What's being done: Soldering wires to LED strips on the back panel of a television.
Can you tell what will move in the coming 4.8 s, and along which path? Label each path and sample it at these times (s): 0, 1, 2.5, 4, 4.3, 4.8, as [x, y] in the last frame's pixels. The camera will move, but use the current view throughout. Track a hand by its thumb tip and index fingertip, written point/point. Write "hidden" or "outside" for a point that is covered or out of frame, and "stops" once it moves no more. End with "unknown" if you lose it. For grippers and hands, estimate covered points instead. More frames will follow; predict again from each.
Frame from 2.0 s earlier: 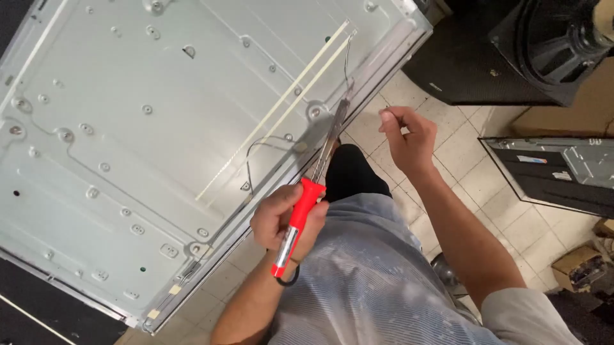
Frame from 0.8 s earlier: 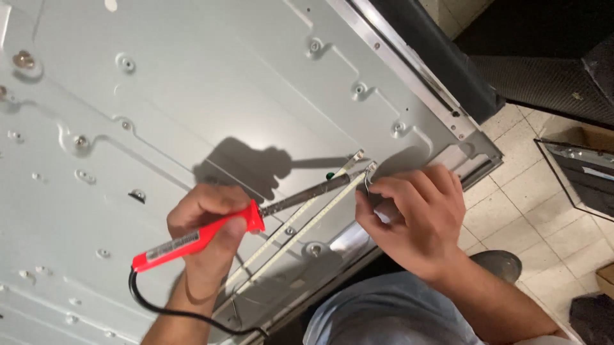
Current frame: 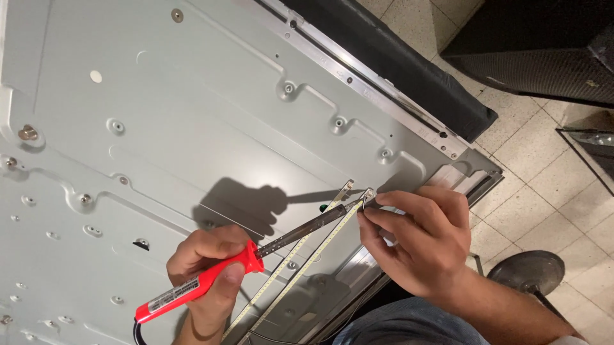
thin black and white wire pair: [331, 333] [352, 316] [336, 324] [316, 331] stops
left hand: [239, 262]/[237, 252] [234, 263]/[232, 254] [240, 251]/[236, 242] [242, 249]/[239, 241] stops
right hand: [361, 208]/[368, 218] [377, 218]/[377, 212] [362, 208]/[374, 219] [367, 204]/[378, 212] [362, 204]/[375, 211] [371, 206]/[379, 215]

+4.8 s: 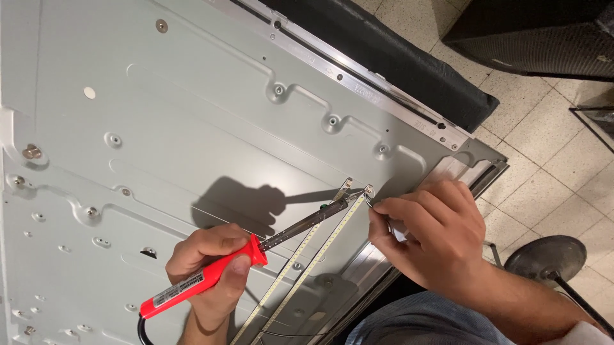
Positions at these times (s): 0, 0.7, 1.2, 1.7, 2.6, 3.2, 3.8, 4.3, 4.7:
red-handled soldering iron: [255, 250] [252, 253] [256, 251] [255, 251] [255, 249] [251, 252] [232, 229] [240, 221] [240, 222]
left hand: [246, 253]/[241, 247] [239, 257]/[236, 249] [243, 256]/[239, 248] [243, 256]/[240, 246] [244, 253]/[240, 246] [238, 258]/[235, 248] [220, 229]/[217, 223] [231, 222]/[227, 212] [231, 222]/[228, 214]

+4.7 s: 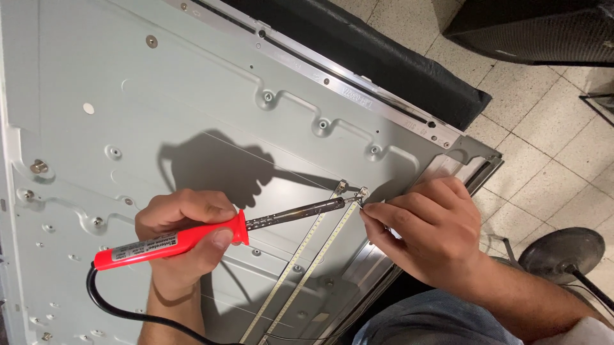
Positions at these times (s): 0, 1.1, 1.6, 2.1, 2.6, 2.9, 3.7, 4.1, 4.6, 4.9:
red-handled soldering iron: [238, 228] [208, 248] [198, 325] outside [332, 295] [324, 299] [308, 288] [299, 290] [302, 290] [300, 296]
thin black and white wire pair: [324, 337] [323, 336] [328, 337] [286, 339] [331, 337] [328, 339] [316, 339] [312, 339] [314, 338] [306, 341]
left hand: [228, 228]/[226, 220] [179, 251]/[192, 237] [165, 318]/[194, 339] [361, 323]/outside [396, 287]/[373, 317] [391, 290]/[364, 317] [371, 281]/[342, 302] [365, 282]/[335, 303] [375, 282]/[335, 307] [370, 287]/[330, 313]
right hand: [364, 206]/[372, 211] [367, 223]/[377, 224] [363, 238]/[370, 243] [377, 258]/[374, 255] [406, 254]/[401, 253] [398, 258]/[393, 255] [385, 266]/[376, 248] [383, 259]/[382, 254] [379, 254]/[382, 257] [381, 249]/[382, 253]

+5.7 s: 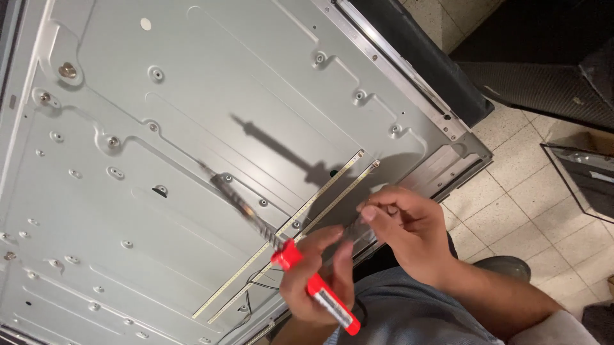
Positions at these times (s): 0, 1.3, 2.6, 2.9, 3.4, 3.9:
red-handled soldering iron: [283, 251] outside outside outside outside outside
thin black and white wire pair: [274, 287] [267, 241] stops
left hand: [347, 249]/[315, 260] outside outside outside outside outside
right hand: [366, 212]/[362, 214] [425, 222]/[427, 230] [283, 337]/[288, 331] outside/[278, 338] outside/[264, 341] outside

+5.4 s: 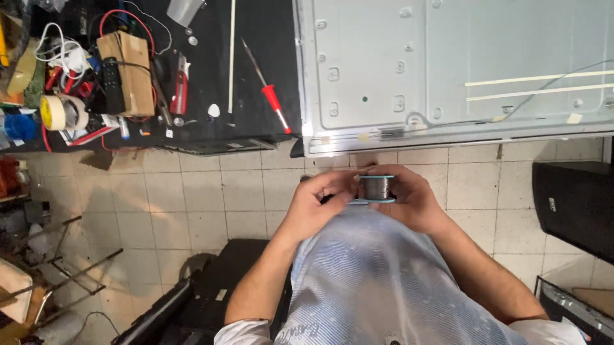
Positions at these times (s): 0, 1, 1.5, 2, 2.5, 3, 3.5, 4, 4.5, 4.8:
red-handled soldering iron: [268, 89] [268, 89] [253, 102] [309, 216] [554, 100] outside outside outside stops
blue spool of solder: [375, 189] [428, 182] [490, 177] [607, 185] outside outside outside stops
left hand: [349, 196]/[357, 173] [333, 124]/[329, 129] [264, 121]/[260, 121] [333, 224]/[342, 210] [549, 148]/[523, 100] outside outside outside outside outside
right hand: [372, 207]/[370, 174] [430, 170]/[417, 175] [495, 159]/[491, 164] [612, 164]/[608, 174] outside outside outside stops

